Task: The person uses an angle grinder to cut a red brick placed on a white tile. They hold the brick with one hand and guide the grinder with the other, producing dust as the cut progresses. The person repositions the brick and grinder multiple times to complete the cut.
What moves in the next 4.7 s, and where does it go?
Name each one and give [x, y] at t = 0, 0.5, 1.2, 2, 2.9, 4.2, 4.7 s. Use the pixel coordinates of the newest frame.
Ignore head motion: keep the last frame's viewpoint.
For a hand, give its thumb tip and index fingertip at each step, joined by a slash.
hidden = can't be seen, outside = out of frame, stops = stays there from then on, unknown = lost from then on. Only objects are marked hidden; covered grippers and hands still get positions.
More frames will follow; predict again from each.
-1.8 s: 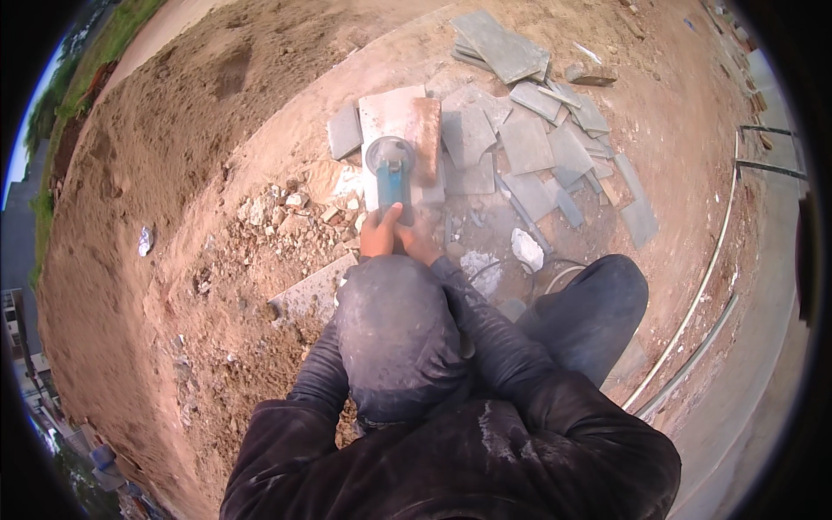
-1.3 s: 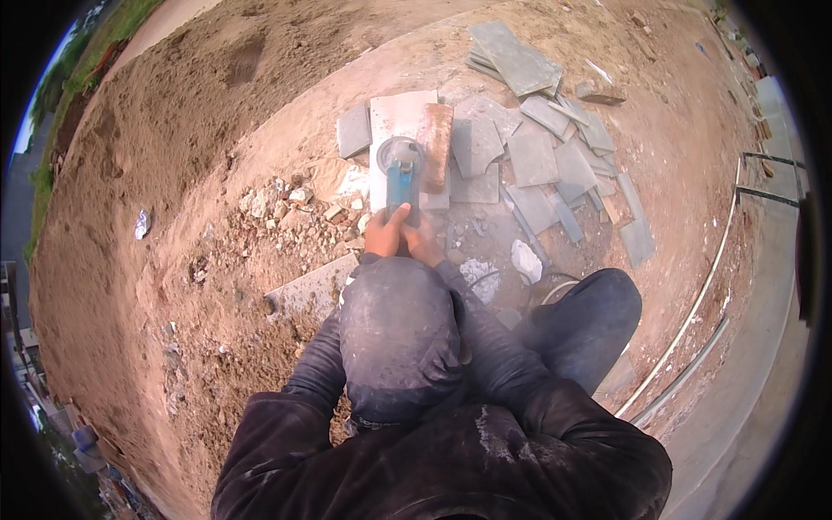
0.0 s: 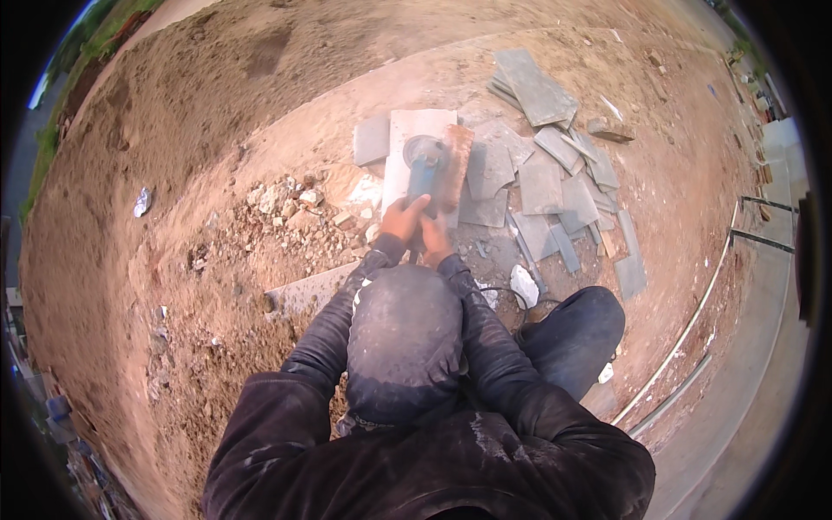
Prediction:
teal angle grinder: [421, 179] [433, 179] [506, 185] [516, 195] [479, 190] [473, 183] [469, 186]
red brick: [454, 166] [454, 166] [444, 165] [429, 164] [411, 161] stops
left hand: [425, 197]/[420, 200] [436, 197]/[428, 205] [472, 213]/[421, 186] [407, 185]/[399, 145] [417, 222]/[407, 216] [467, 232]/[460, 230] [464, 235]/[461, 236]
right hand: [416, 208]/[416, 202] [425, 206]/[425, 199] [491, 210]/[490, 204] [497, 217]/[500, 209] [464, 216]/[467, 203] [460, 212]/[461, 203] [458, 216]/[460, 206]

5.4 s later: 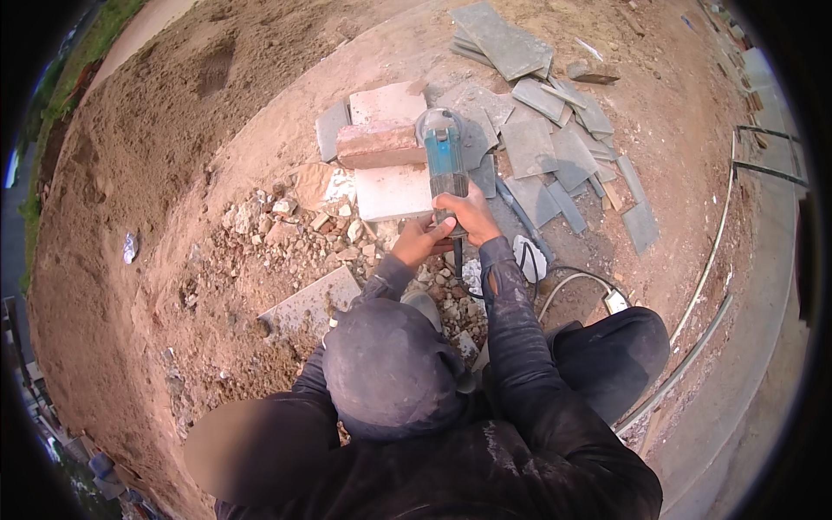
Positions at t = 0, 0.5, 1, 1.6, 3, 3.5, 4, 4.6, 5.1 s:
teal angle grinder: [445, 162] [445, 162] [442, 162] [442, 160] [440, 160] [441, 159] [440, 159] [454, 154] [450, 144]
left hand: [451, 218]/[450, 220] [451, 217]/[450, 219] [447, 216]/[446, 219] [448, 216]/[448, 218] [447, 215]/[447, 221] [448, 213]/[447, 220] [447, 213]/[446, 220] [461, 211]/[458, 211] [480, 194]/[469, 187]
right hand: [438, 199]/[440, 187] [437, 198]/[439, 183] [433, 198]/[437, 183] [435, 199]/[437, 185] [432, 197]/[435, 182] [432, 196]/[435, 178] [432, 195]/[434, 179] [446, 191]/[449, 178] [458, 180]/[456, 166]

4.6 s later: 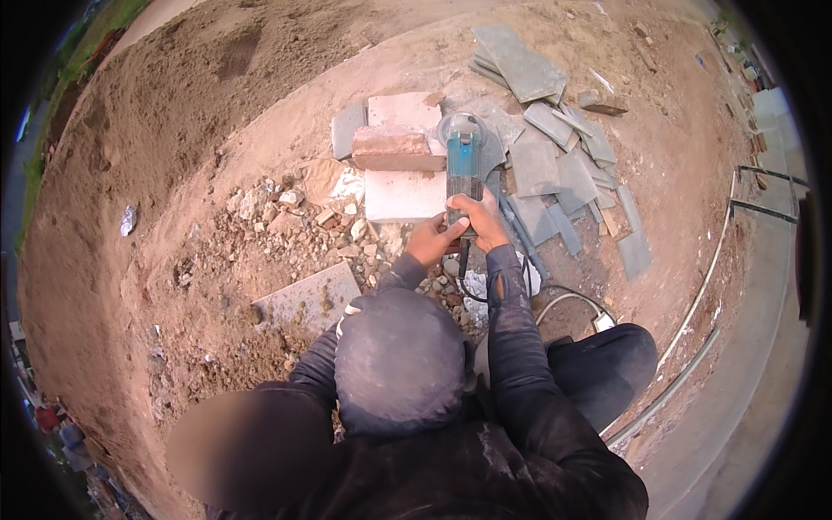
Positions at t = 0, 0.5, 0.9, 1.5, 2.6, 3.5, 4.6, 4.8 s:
teal angle grinder: [464, 165] [461, 155] [460, 159] [454, 160] [453, 160] [487, 154] [492, 153] [457, 150]
red brick: [397, 149] [397, 149] [397, 149] [397, 149] [397, 149] [397, 149] [412, 146] [420, 156]
left hand: [466, 220]/[461, 220] [485, 206]/[474, 199] [488, 208]/[480, 206] [483, 209]/[477, 208] [482, 210]/[474, 208] [463, 221]/[448, 197] [423, 168]/[387, 166] [392, 186]/[383, 193]
right hand: [453, 200]/[457, 187] [465, 190]/[464, 177] [466, 194]/[465, 180] [461, 195]/[459, 181] [460, 196]/[458, 182] [481, 190]/[482, 177] [484, 187]/[484, 175] [448, 187]/[446, 175]

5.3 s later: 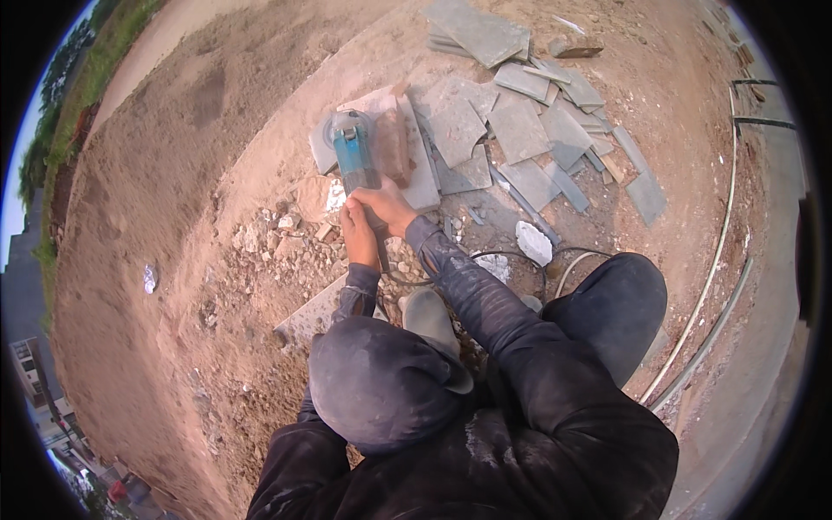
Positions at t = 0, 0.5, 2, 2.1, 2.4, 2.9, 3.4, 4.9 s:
left hand: [348, 200]/[360, 194] [353, 203]/[357, 199] [348, 206]/[363, 206] [347, 205]/[363, 205] [346, 202]/[364, 201] [345, 202]/[364, 199] [338, 209]/[360, 202] [336, 214]/[358, 213]
right hand: [352, 193]/[353, 186] [356, 196]/[355, 185] [351, 199]/[355, 190] [351, 200]/[355, 191] [351, 195]/[355, 186] [350, 195]/[355, 186] [347, 201]/[353, 190] [344, 208]/[352, 195]

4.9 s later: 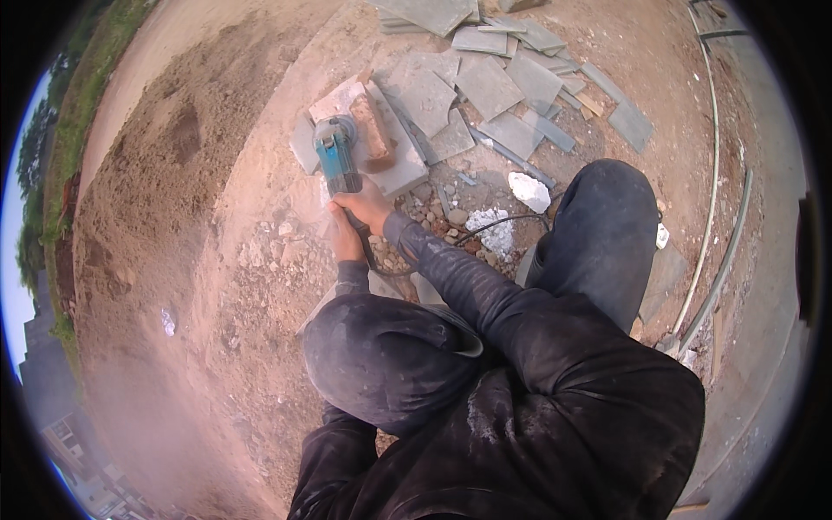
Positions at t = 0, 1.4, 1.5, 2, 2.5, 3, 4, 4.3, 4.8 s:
teal angle grinder: [338, 162] [339, 174] [342, 175] [343, 177] [341, 191] [408, 164] [416, 167] stops
left hand: [328, 206]/[350, 202] [328, 220]/[350, 212] [329, 221]/[353, 213] [330, 225]/[354, 218] [331, 239]/[359, 235] [416, 216]/[415, 215] [433, 221]/[423, 215] stops
right hand: [334, 198]/[340, 185] [339, 209]/[343, 199] [338, 211]/[346, 197] [337, 217]/[349, 200] [337, 231]/[348, 213] [402, 207]/[407, 191] [416, 209]/[418, 194] stops

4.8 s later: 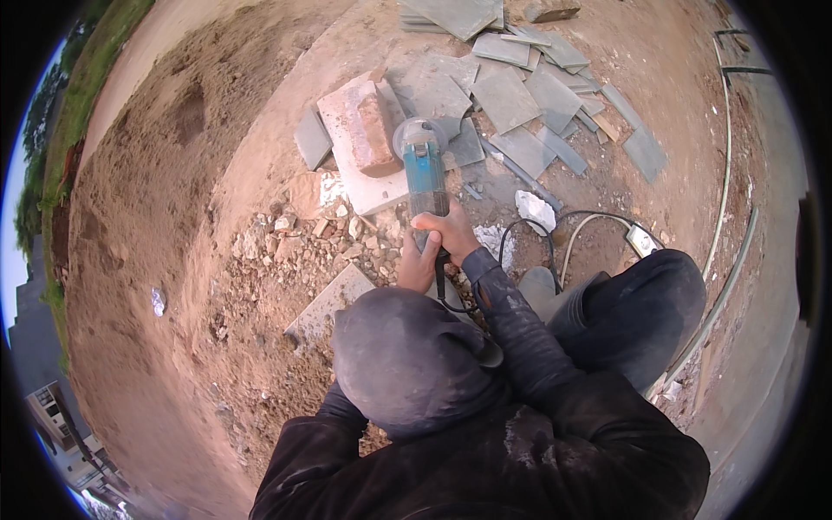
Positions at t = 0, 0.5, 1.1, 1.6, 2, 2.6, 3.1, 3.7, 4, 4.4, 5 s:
teal angle grinder: [425, 175] [417, 176] [464, 157] [479, 150] [502, 143] [510, 147] [518, 154] [487, 154] [450, 161] [414, 155] [409, 157]
red brick: [373, 131] [373, 131] [368, 119] [359, 144] [366, 143] [381, 142] [383, 139] [363, 140] [364, 151] stops
left hand: [432, 232]/[428, 226] [427, 232]/[422, 227] [393, 140]/[346, 136] [364, 161]/[357, 169] [348, 151]/[355, 159] [369, 149]/[380, 159] [361, 167]/[365, 110] [380, 163]/[328, 160] [412, 187]/[394, 184] [391, 190]/[412, 194] [388, 193]/[407, 193]
right hand: [418, 219]/[422, 202] [413, 221]/[417, 200] [447, 197]/[456, 180] [471, 187]/[477, 171] [488, 176]/[494, 163] [494, 179]/[501, 168] [498, 184]/[507, 170] [467, 184]/[478, 171] [434, 189]/[442, 176] [404, 187]/[412, 173] [401, 188]/[406, 175]

